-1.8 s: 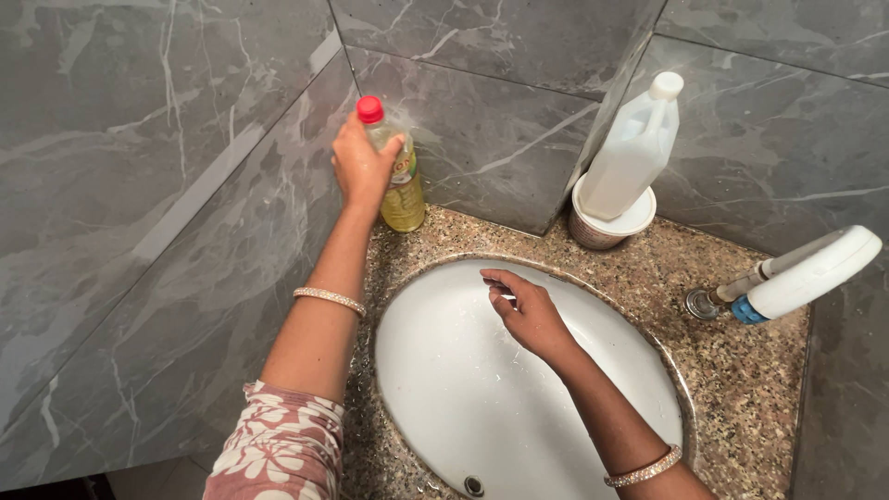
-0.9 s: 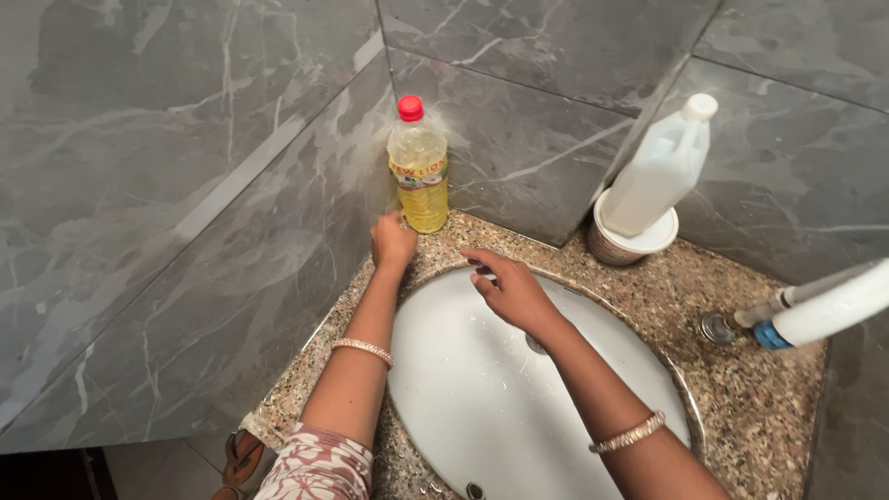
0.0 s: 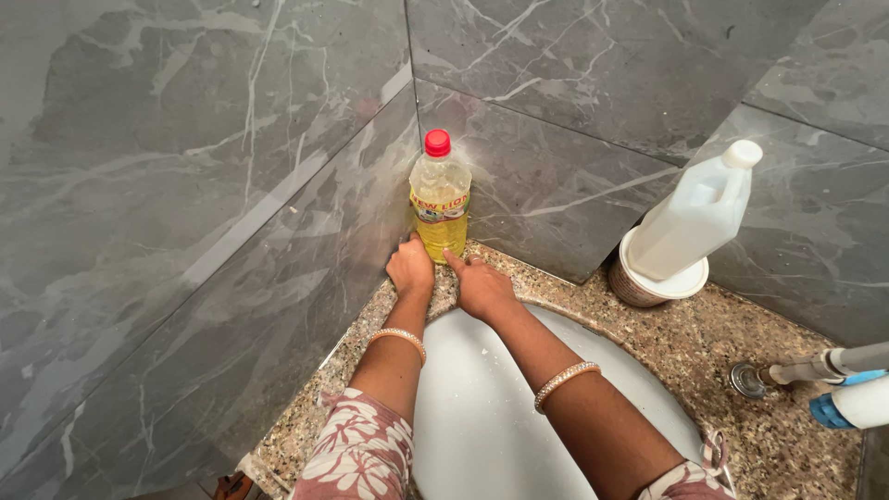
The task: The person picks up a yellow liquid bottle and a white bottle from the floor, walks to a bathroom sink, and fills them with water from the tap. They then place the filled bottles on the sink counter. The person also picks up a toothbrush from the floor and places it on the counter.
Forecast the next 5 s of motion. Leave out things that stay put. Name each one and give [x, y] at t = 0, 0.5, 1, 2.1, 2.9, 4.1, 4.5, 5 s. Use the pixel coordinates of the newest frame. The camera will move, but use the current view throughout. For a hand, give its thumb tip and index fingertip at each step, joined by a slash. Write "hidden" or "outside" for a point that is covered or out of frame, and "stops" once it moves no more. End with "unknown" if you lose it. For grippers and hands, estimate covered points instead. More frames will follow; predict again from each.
small orange cloth: hidden [410, 256] [397, 268] [395, 280] [394, 284] hidden hidden hidden
left hand: [417, 245]/[416, 246] [402, 282]/[398, 276] [400, 285]/[390, 258] [422, 314]/[402, 278] [498, 463]/[455, 400] outside outside unknown
right hand: [468, 299]/[446, 249] [464, 288]/[455, 245] [455, 290]/[452, 258] [484, 349]/[476, 332] [496, 448]/[511, 380] outside outside outside

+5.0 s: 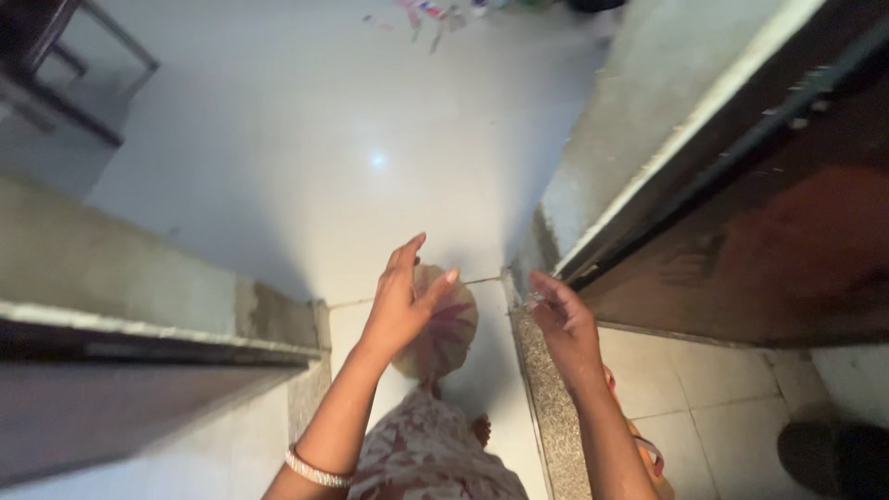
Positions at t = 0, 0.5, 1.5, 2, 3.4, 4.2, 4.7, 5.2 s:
left hand: [455, 275]/[421, 232] [411, 200]/[380, 180] [323, 32]/[313, 37] outside outside outside outside outside
right hand: [532, 306]/[534, 274] [514, 244]/[510, 215] [410, 38]/[412, 28] outside outside outside outside outside

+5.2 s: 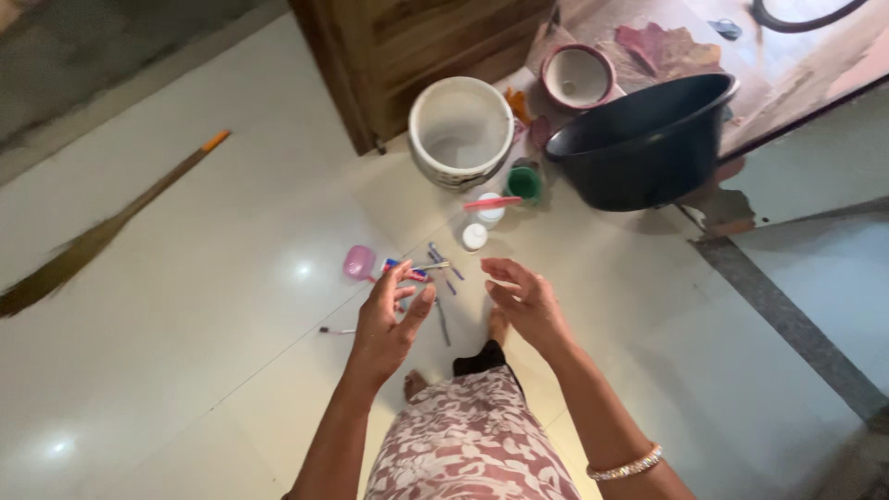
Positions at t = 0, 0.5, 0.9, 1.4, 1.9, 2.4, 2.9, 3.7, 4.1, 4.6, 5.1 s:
white bottle with purple label: [475, 237] [475, 237] [475, 237] [475, 237] [475, 237] [477, 240] [480, 241] [466, 240] [450, 304] [518, 443] outside
left hand: [432, 292]/[408, 261] [488, 202]/[457, 188] [438, 220]/[413, 213] [454, 246]/[438, 243] [470, 244]/[457, 245] [471, 240]/[459, 242] [475, 259]/[463, 252] [480, 284]/[435, 242] [469, 351]/[417, 289] [532, 464]/[523, 399] outside
right hand: [489, 287]/[485, 266] [525, 207]/[520, 192] [523, 202]/[517, 189] [496, 252]/[491, 240] [488, 249]/[476, 233] [492, 251]/[481, 245] [486, 255]/[481, 245] [467, 262]/[468, 247] [456, 316]/[465, 297] [522, 451]/[534, 433] outside

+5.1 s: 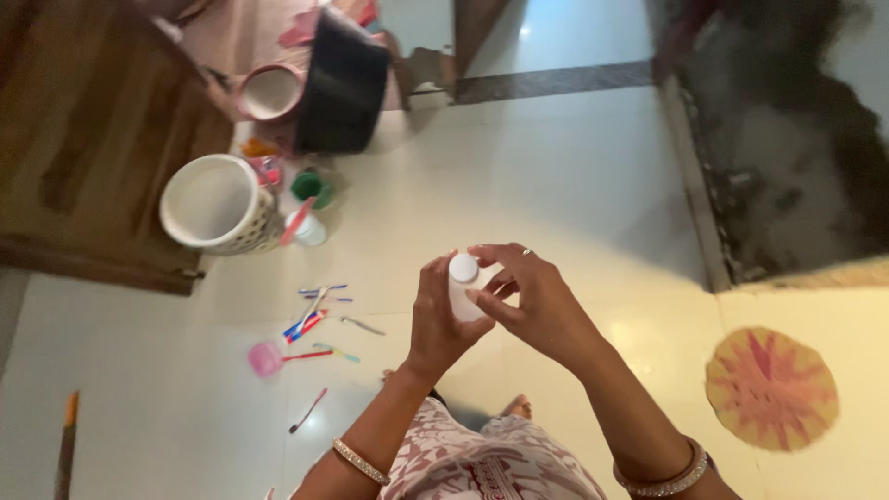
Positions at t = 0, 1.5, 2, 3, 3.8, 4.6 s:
white bottle with purple label: [468, 292] outside outside outside outside outside
left hand: [495, 308]/[457, 251] outside outside outside outside outside
right hand: [472, 293]/[471, 254] outside outside outside outside outside

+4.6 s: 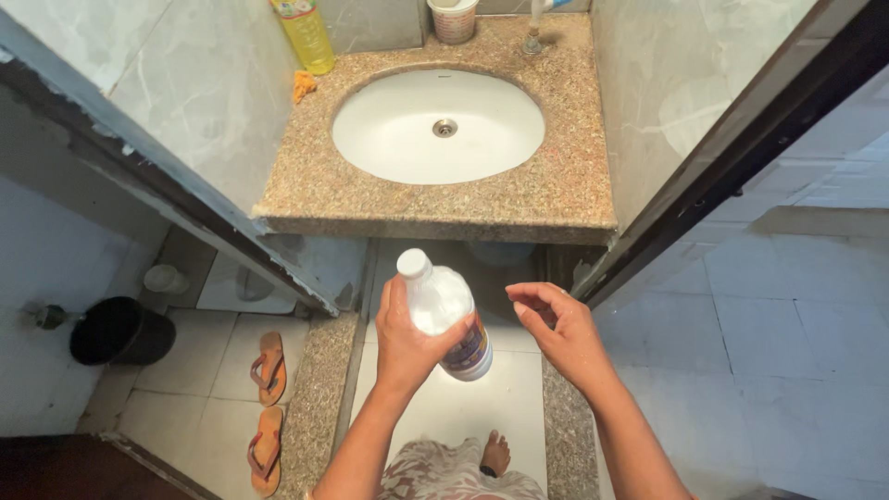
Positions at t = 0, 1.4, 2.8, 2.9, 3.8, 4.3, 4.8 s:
white bottle with purple label: [446, 314] [465, 103] [497, 83] stops
left hand: [471, 317]/[423, 274] [481, 103]/[459, 65] [503, 96]/[493, 60] stops
right hand: [518, 308]/[512, 291] [516, 84]/[514, 81] outside outside outside outside [527, 61]/[524, 60]

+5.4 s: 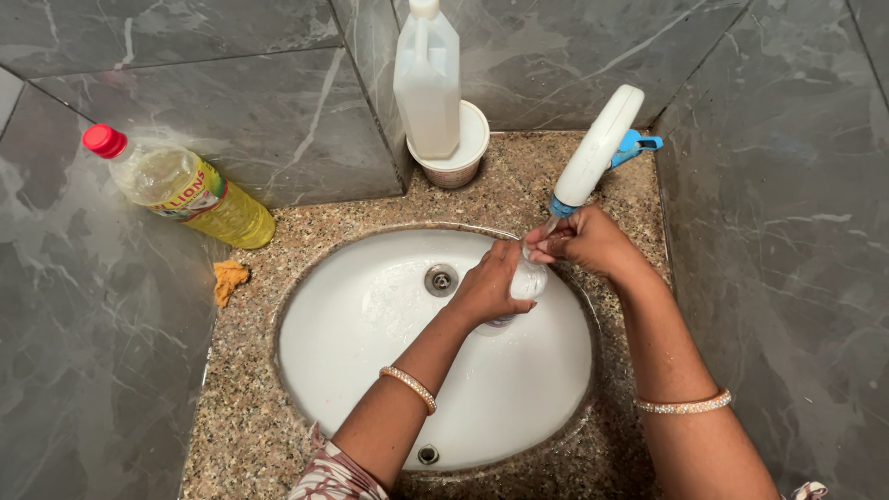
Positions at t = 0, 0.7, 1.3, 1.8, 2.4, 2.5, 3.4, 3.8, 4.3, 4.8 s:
white bottle with purple label: [522, 283] [522, 276] [519, 265] [530, 268] [526, 264] [523, 258] [497, 274] [496, 276] [500, 286] [493, 282]
left hand: [531, 310]/[520, 241] [506, 295]/[535, 242] [536, 274]/[532, 247] [538, 292]/[548, 264] [542, 283]/[543, 255] [541, 278]/[539, 252] [522, 256]/[487, 235] [505, 245]/[466, 236] [510, 272]/[486, 242] [491, 277]/[488, 259]
right hand: [544, 246]/[537, 241] [557, 265]/[554, 239] [628, 189]/[645, 169] [629, 141]/[647, 136] [642, 136]/[649, 131] [642, 137]/[648, 132] [559, 215]/[538, 220] [536, 217]/[518, 234] [541, 216]/[526, 232] [538, 213]/[525, 229]

